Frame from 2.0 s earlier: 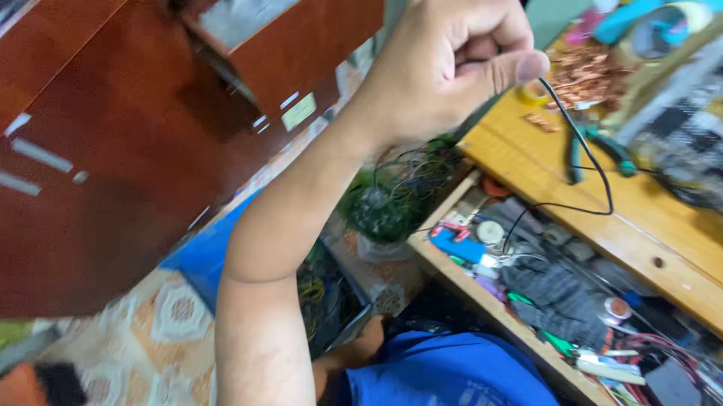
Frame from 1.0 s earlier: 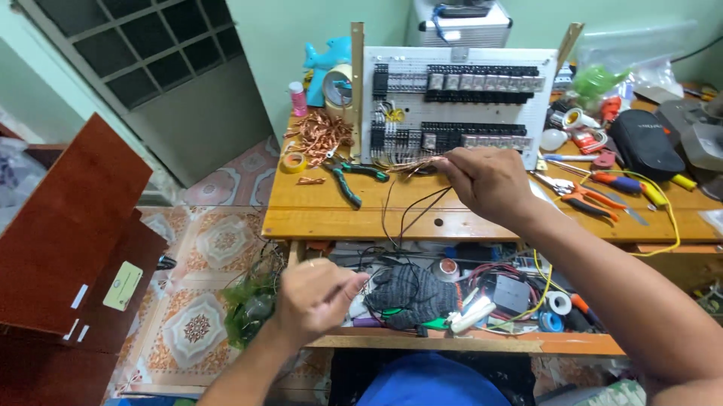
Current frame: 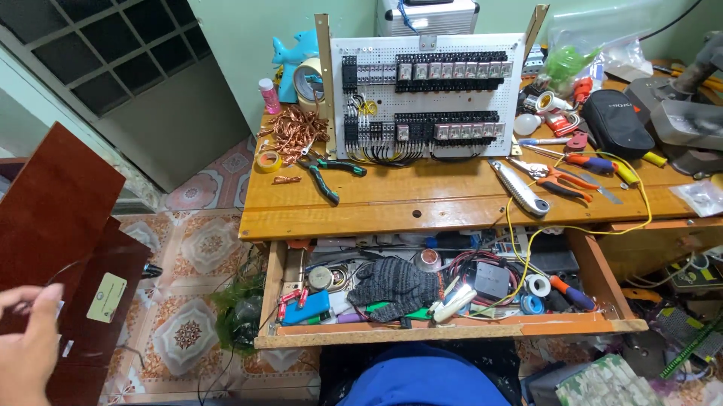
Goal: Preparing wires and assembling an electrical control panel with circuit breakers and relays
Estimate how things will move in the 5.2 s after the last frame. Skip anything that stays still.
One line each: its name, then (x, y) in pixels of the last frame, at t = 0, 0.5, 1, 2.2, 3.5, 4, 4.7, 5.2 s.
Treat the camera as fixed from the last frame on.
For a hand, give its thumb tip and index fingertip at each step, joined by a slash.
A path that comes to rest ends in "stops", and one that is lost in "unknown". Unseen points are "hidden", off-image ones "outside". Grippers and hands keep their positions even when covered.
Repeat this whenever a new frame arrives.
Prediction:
thin black wire with stripped copper end: (70, 268) (95, 280) (243, 196) hidden (428, 197) (436, 208) (397, 227) (400, 227)
left hand: (53, 286)/(48, 297) (24, 299)/(29, 306) (241, 217)/(229, 212) (25, 281)/(12, 273) (422, 198)/(421, 197) (430, 208)/(431, 206) (476, 212)/(485, 209) (476, 218)/(487, 210)

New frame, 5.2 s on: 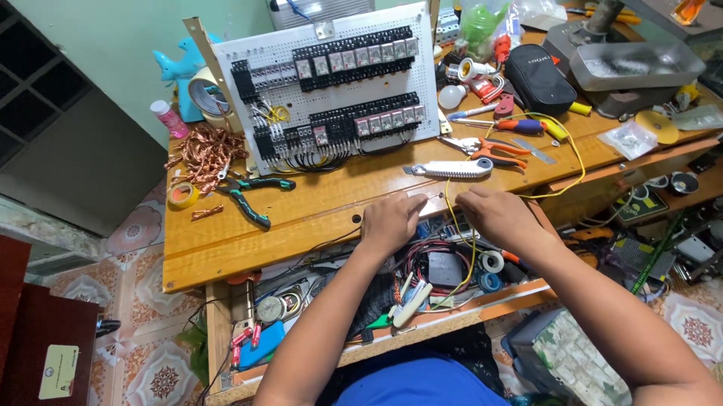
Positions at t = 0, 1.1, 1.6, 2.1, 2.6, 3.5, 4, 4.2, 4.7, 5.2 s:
thin black wire with stripped copper end: (339, 238) (338, 236) (335, 236) (337, 232) (335, 232) (336, 234) (432, 195) (434, 193) (431, 196) (425, 204)
left hand: (415, 211)/(425, 200) (425, 203)/(433, 191) (417, 195)/(422, 183) (419, 205)/(424, 195) (420, 210)/(427, 201) (420, 204)/(418, 197) (428, 196)/(430, 193) (429, 194)/(431, 191) (425, 196)/(430, 190) (427, 205)/(430, 198)
right hand: (462, 206)/(461, 204) (453, 218)/(458, 177) (427, 186)/(430, 183) (449, 187)/(448, 182) (456, 203)/(454, 202) (452, 193)/(455, 189) (434, 207)/(441, 205) (429, 206)/(439, 205) (421, 227)/(428, 206) (418, 229)/(427, 189)

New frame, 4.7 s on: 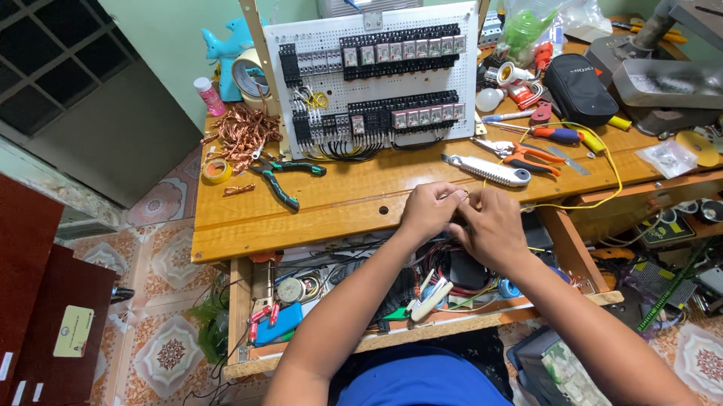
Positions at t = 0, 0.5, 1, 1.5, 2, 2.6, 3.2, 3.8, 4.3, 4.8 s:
thin black wire with stripped copper end: (463, 195) (457, 203) (453, 197) (440, 209) (452, 199) (451, 196) (446, 196) (422, 195) (351, 214) (335, 218)
left hand: (457, 194)/(462, 189) (460, 204)/(463, 197) (447, 198)/(448, 197) (456, 207)/(454, 204) (447, 204)/(444, 204) (439, 198)/(433, 199) (433, 199)/(427, 200) (394, 198)/(386, 202) (300, 221)/(293, 226) (265, 230)/(257, 236)
right hand: (450, 226)/(459, 205) (447, 227)/(460, 188) (486, 204)/(480, 185) (454, 184)/(433, 171) (489, 186)/(461, 178) (485, 188)/(478, 183) (480, 196)/(484, 197) (481, 196)/(482, 197) (483, 185)/(484, 174) (498, 192)/(495, 158)

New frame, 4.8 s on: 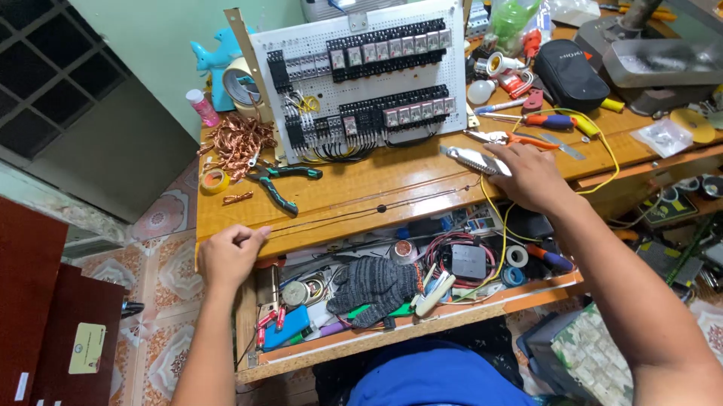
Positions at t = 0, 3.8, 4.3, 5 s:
thin black wire with stripped copper end: (333, 218) hidden (423, 240) (327, 223)
white and grey utility knife: (477, 161) (439, 245) (462, 239) (478, 242)
right hand: (493, 181)/(489, 148) (432, 244)/(451, 249) (464, 236)/(466, 238) (470, 238)/(474, 219)

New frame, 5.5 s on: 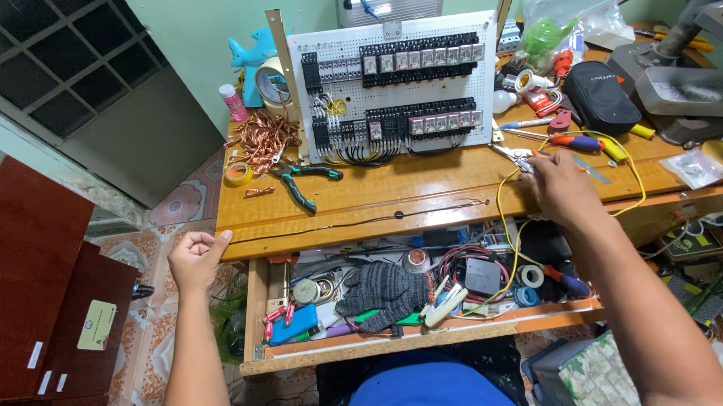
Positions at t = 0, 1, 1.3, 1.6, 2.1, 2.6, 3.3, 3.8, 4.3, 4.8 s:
white and grey utility knife: (524, 165) (550, 175) (550, 175) (550, 175) (550, 175) (550, 175) (550, 175) (550, 175) (550, 175) (535, 177)
left hand: (225, 233)/(213, 243) (222, 232)/(206, 241) (219, 231)/(207, 244) (219, 232)/(206, 242) (218, 231)/(207, 243) (217, 234)/(205, 244) (219, 232)/(206, 244) (212, 230)/(201, 243) (205, 227)/(196, 237) (211, 223)/(202, 226)
right hand: (524, 179)/(529, 165) (465, 204)/(455, 191) (477, 194)/(472, 193) (480, 181)/(482, 181) (487, 220)/(494, 220) (473, 182)/(470, 186) (464, 192)/(470, 194) (489, 206)/(495, 206) (492, 208)/(494, 206) (514, 178)/(519, 159)

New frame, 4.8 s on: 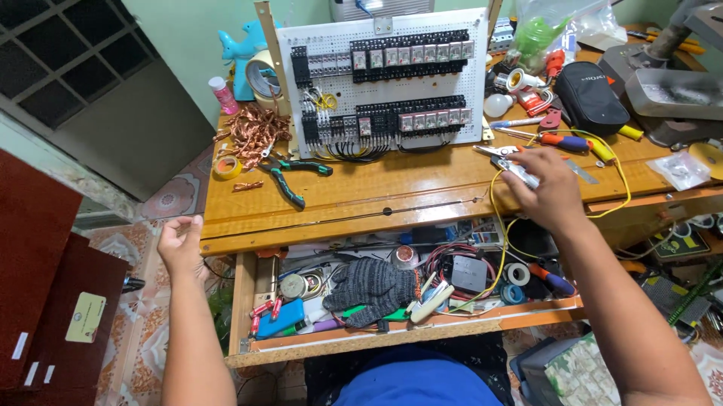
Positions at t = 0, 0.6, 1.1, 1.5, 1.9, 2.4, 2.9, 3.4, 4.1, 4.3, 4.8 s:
white and grey utility knife: (520, 173) (507, 171) (515, 172) (528, 165) (507, 177) (467, 198) (474, 238) (469, 234) (486, 246) (490, 248) (501, 242)
right hand: (505, 175)/(510, 156) (505, 177)/(518, 153) (518, 177)/(519, 161) (531, 172)/(535, 154) (514, 173)/(515, 151) (489, 200)/(487, 181) (483, 243)/(483, 220) (486, 237)/(479, 216) (496, 245)/(477, 225) (496, 246)/(479, 225) (502, 245)/(485, 231)

